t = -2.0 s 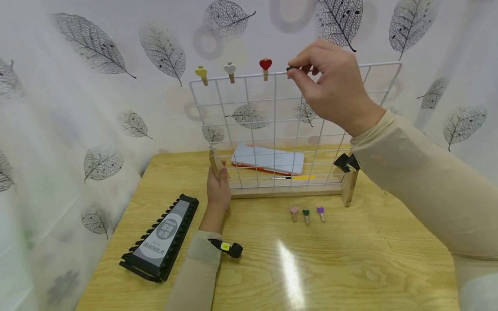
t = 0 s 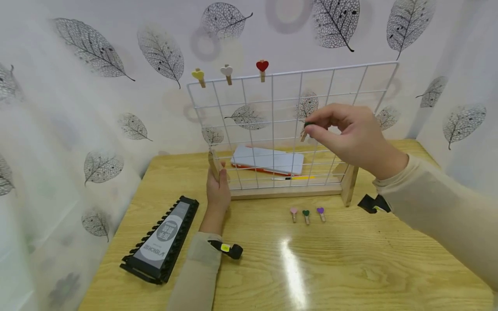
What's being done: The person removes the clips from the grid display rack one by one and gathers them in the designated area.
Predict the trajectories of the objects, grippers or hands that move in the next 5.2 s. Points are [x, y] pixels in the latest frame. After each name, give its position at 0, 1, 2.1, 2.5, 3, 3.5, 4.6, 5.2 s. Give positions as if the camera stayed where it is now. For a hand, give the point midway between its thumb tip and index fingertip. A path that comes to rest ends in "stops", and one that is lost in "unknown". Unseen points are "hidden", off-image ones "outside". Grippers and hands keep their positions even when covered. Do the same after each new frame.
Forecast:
green heart clip: [305, 131] [294, 205] [296, 238] stops
right hand: [307, 130] [294, 203] [294, 234] [293, 236] [293, 211] [294, 164] [259, 63] [257, 66]

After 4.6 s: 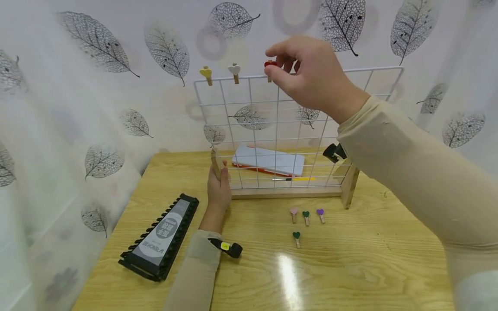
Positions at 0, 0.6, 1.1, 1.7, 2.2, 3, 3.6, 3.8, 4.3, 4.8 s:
red heart clip: [270, 70] [268, 69] [268, 70] [270, 68] [273, 66] [286, 75] [295, 91] [297, 98] [307, 108] [313, 128]
right hand: [267, 62] [265, 66] [269, 67] [271, 66] [274, 63] [287, 69] [295, 87] [298, 94] [309, 106] [315, 126]

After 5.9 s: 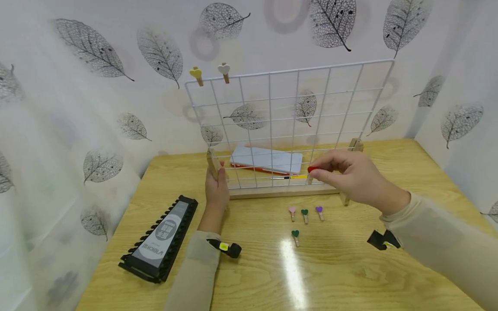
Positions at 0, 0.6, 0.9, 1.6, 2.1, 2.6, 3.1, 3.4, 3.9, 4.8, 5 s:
red heart clip: [311, 175] [313, 210] [311, 224] [309, 237] stops
right hand: [312, 174] [312, 211] [309, 224] [306, 233] [305, 234] [307, 202] [302, 175] [294, 150] [262, 100] [222, 70] [224, 71]

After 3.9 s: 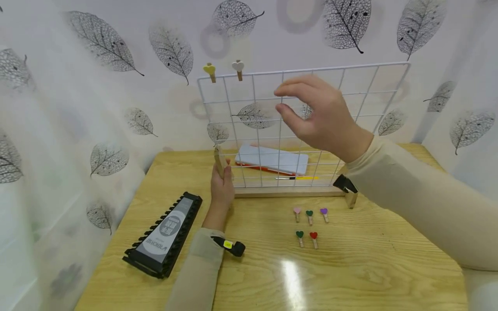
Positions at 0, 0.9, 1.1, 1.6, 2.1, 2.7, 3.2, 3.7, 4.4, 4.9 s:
white heart clip: [239, 70] [239, 71] [240, 71] [240, 71] [240, 71] [240, 68] [242, 65] [256, 72] [288, 95] [307, 123]
right hand: [277, 98] [237, 67] [239, 69] [237, 67] [238, 67] [239, 64] [242, 62] [254, 64] [285, 89] [306, 120]

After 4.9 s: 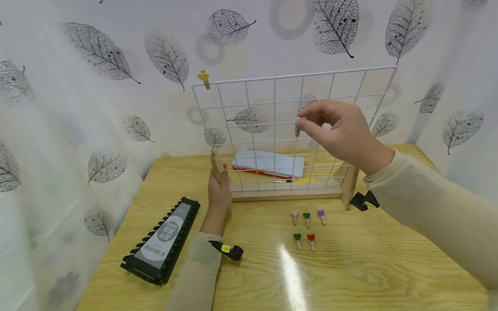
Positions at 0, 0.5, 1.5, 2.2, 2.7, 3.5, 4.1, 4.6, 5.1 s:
white heart clip: [298, 126] [312, 158] [326, 215] [327, 235] stops
right hand: [298, 123] [313, 156] [324, 214] [325, 234] [324, 235] [314, 196] [287, 150] [248, 106] [209, 66]

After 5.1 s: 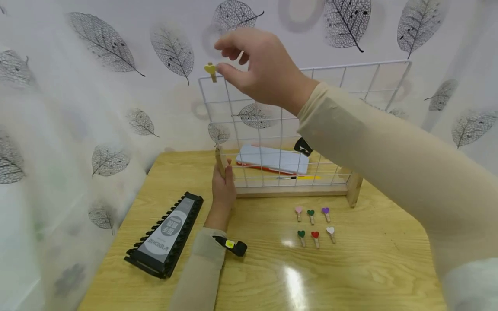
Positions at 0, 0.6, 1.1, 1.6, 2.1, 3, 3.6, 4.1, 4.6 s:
yellow heart clip: [212, 72] [211, 70] [212, 72] [212, 73] [212, 69] [225, 77] [269, 117] [293, 151] [309, 196]
right hand: [217, 58] [205, 66] [209, 70] [209, 72] [211, 68] [223, 70] [267, 113] [294, 148] [309, 196]

